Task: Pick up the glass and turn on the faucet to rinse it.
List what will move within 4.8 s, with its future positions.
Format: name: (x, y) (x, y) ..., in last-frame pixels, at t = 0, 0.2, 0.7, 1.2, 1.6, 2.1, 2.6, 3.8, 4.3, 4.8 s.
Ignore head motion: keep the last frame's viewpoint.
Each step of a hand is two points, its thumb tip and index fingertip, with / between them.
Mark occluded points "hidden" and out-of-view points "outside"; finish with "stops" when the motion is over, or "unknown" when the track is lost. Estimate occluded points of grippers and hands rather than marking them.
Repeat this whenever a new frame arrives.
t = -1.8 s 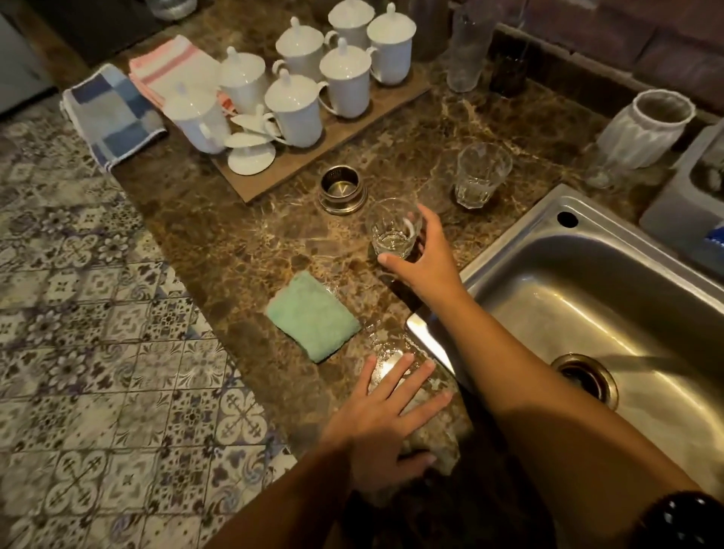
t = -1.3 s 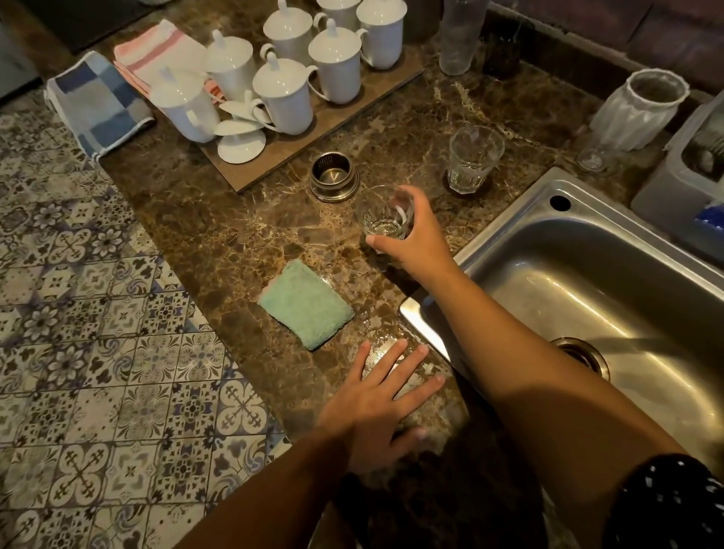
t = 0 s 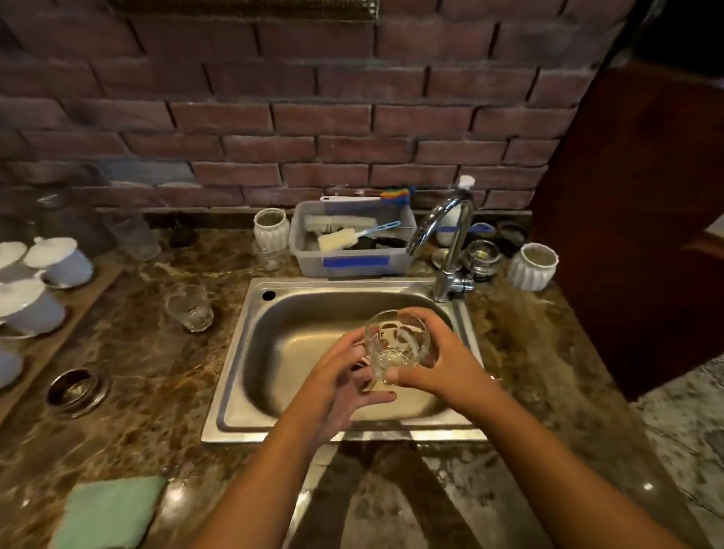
clear faceted drinking glass: (396, 345) (408, 338) (411, 306) (405, 291) (402, 295) (405, 292) (403, 296) (387, 307) (392, 307) (380, 303)
left hand: (374, 354)/(380, 333) (401, 348)/(401, 326) (406, 309)/(407, 296) (404, 290)/(401, 287) (399, 293)/(400, 291) (411, 287)/(403, 289) (400, 294)/(398, 289) (390, 292)/(395, 290) (375, 285)/(385, 294) (374, 292)/(388, 301)
right hand: (385, 380)/(396, 318) (400, 371)/(407, 312) (457, 277)/(458, 264) (472, 254)/(458, 264) (475, 255)/(459, 268) (479, 256)/(460, 271) (478, 257)/(459, 270) (384, 328)/(372, 318) (383, 321)/(376, 297) (380, 320)/(364, 313)

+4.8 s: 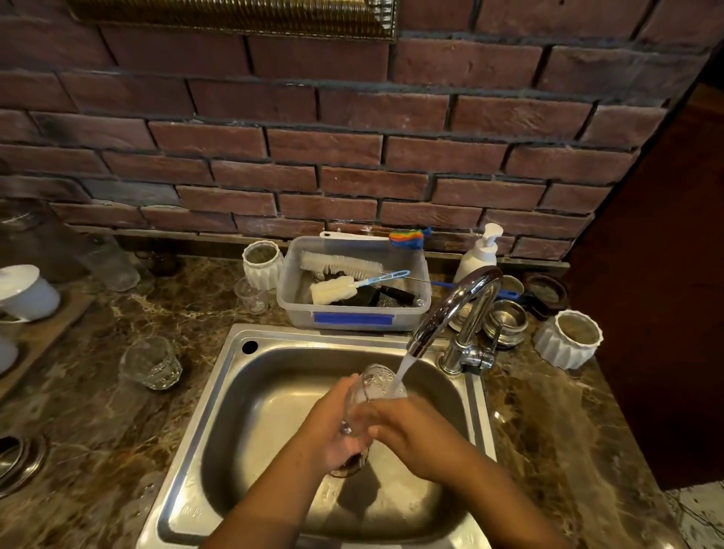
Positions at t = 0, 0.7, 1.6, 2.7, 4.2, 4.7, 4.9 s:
clear faceted drinking glass: (371, 398) (381, 399) (389, 397) (387, 394) (382, 389) (385, 394) (376, 390)
left hand: (365, 379)/(382, 392) (381, 385)/(390, 406) (370, 387)/(387, 397) (383, 379)/(399, 393) (373, 372)/(391, 388) (372, 371)/(388, 380) (382, 374)/(394, 389)
right hand: (368, 427)/(348, 414) (370, 430)/(360, 423) (367, 397)/(358, 409) (361, 421)/(365, 421) (359, 405)/(356, 415) (375, 386)/(366, 404) (362, 411)/(363, 416)

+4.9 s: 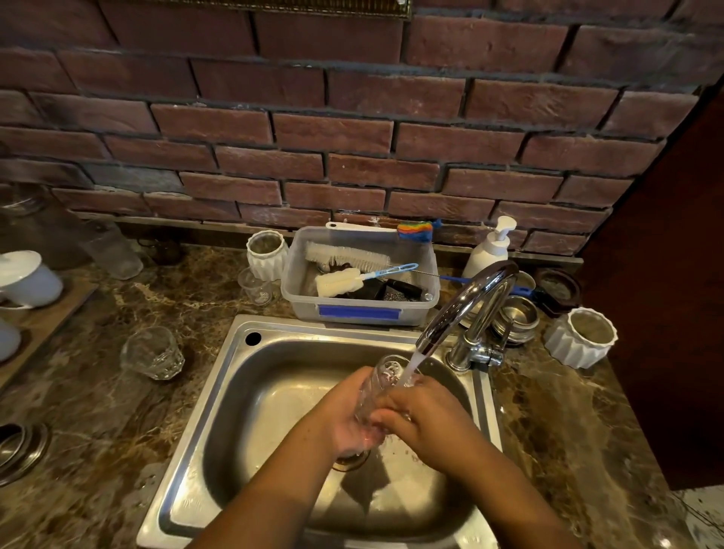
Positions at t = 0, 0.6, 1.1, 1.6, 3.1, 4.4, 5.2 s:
clear faceted drinking glass: (382, 387) (384, 387) (385, 384) (390, 384) (397, 376) (403, 382) (397, 382)
left hand: (388, 370)/(401, 387) (384, 373)/(398, 391) (379, 373)/(395, 387) (377, 370)/(387, 382) (376, 366)/(395, 374) stops
right hand: (368, 409)/(368, 413) (365, 413)/(362, 415) (372, 411)/(362, 405) (376, 389)/(367, 405) (373, 388)/(371, 406) (390, 379)/(381, 399) (386, 388)/(383, 411)

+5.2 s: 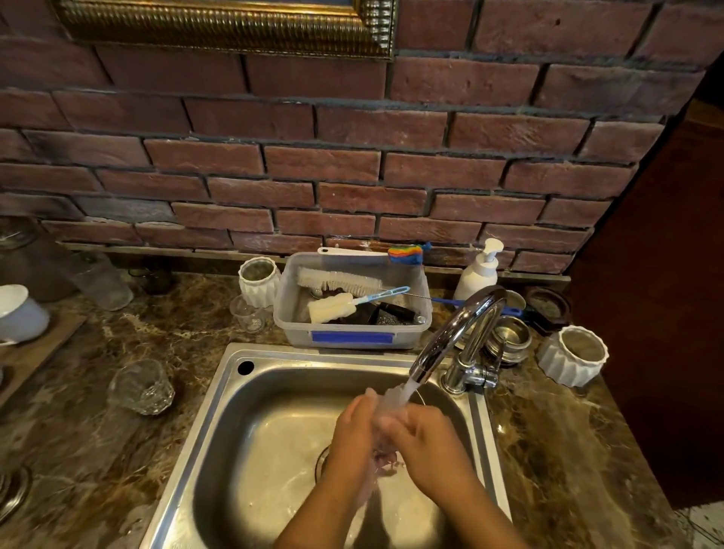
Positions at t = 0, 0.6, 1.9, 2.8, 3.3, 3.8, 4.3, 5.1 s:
clear faceted drinking glass: (393, 410) (394, 409) (383, 422) (387, 432) (375, 431) (380, 420) (387, 434) (374, 422)
left hand: (373, 394)/(392, 403) (371, 392)/(390, 399) (378, 398)/(405, 417) (383, 379)/(426, 417) (370, 387)/(402, 397) (360, 390)/(398, 412) (369, 403)/(411, 422) (357, 391)/(401, 402)
right hand: (381, 417)/(379, 442) (378, 418)/(373, 434) (373, 420)/(372, 441) (382, 391)/(388, 407) (363, 405)/(354, 374) (362, 405)/(372, 386) (384, 384)/(389, 411) (380, 381)/(380, 394)

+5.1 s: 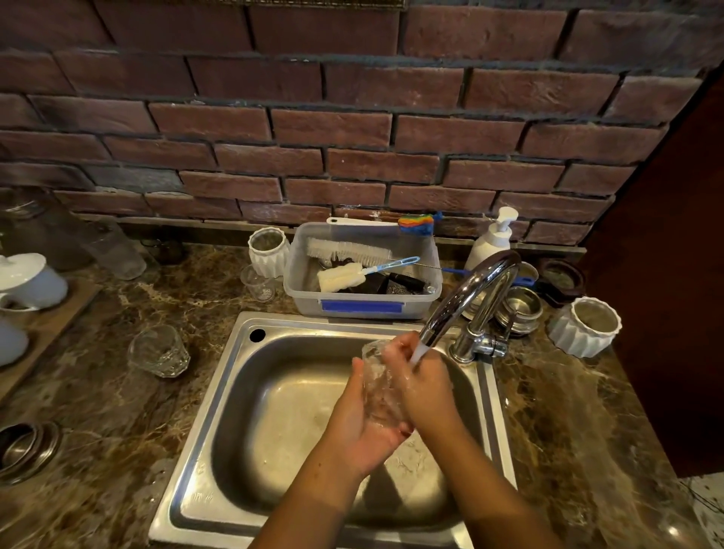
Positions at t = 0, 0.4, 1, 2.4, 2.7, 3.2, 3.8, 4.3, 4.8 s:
clear faceted drinking glass: (384, 385) (399, 400) (381, 389) (395, 392) (402, 404) (398, 400) (390, 391) (394, 405) (394, 386)
left hand: (366, 356)/(410, 367) (394, 357)/(422, 378) (371, 359)/(406, 375) (379, 365)/(425, 390) (389, 372)/(422, 401) (382, 360)/(423, 394) (380, 362)/(416, 381) (394, 386)/(414, 392) (393, 397)/(388, 358)
right hand: (389, 346)/(389, 358) (388, 326)/(391, 344) (377, 350)/(377, 351) (398, 333)/(404, 356) (403, 347)/(399, 380) (399, 332)/(394, 357) (390, 350)/(390, 368) (405, 349)/(387, 364) (372, 396)/(393, 357)

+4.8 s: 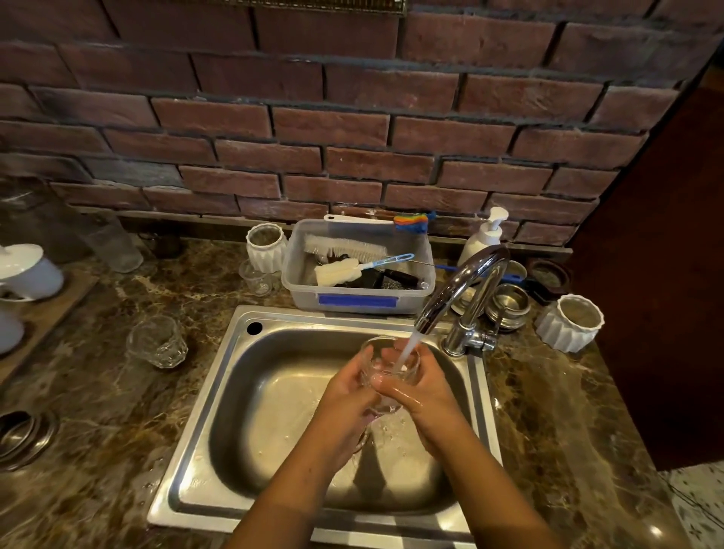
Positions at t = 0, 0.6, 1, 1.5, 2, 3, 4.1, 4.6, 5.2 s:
clear faceted drinking glass: (389, 374) (392, 370) (397, 363) (393, 367) (392, 369) (377, 469) (370, 501) (383, 516) (506, 467)
left hand: (388, 384)/(384, 347) (365, 340)/(389, 336) (362, 337)/(387, 336) (365, 335)/(389, 332) (369, 338)/(387, 338) (364, 427)/(386, 437) (359, 467)/(383, 484) (365, 495)/(384, 493) outside/(421, 513)
right hand: (369, 382)/(388, 346) (374, 401)/(394, 344) (381, 394)/(397, 342) (377, 401)/(397, 342) (376, 402)/(393, 345) (380, 433)/(361, 443) (359, 469)/(368, 467) (390, 519)/(372, 467) (524, 501)/(486, 418)

